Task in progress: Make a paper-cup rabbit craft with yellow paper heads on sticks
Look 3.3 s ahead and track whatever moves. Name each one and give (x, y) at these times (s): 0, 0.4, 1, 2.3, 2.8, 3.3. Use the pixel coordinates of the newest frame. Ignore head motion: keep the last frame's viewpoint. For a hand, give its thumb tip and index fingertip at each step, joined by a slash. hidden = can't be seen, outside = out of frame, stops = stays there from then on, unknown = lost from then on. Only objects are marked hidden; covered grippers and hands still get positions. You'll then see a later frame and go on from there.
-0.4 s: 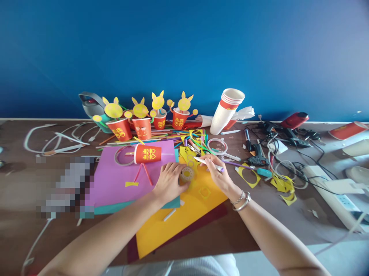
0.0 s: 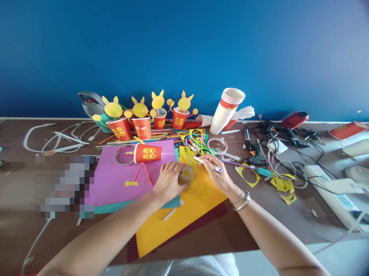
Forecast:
white marker pen: (208, 164) (207, 165) (194, 172) (195, 171) (199, 163) (199, 164)
left hand: (185, 180)/(187, 167) (187, 182)/(183, 160) (170, 178)/(176, 161) (180, 180)/(182, 160) (188, 180)/(188, 162) (186, 180)/(187, 162)
right hand: (204, 159)/(199, 161) (202, 163)/(197, 160) (188, 180)/(185, 166) (192, 181)/(186, 164) (200, 169)/(193, 158) (201, 170)/(192, 158)

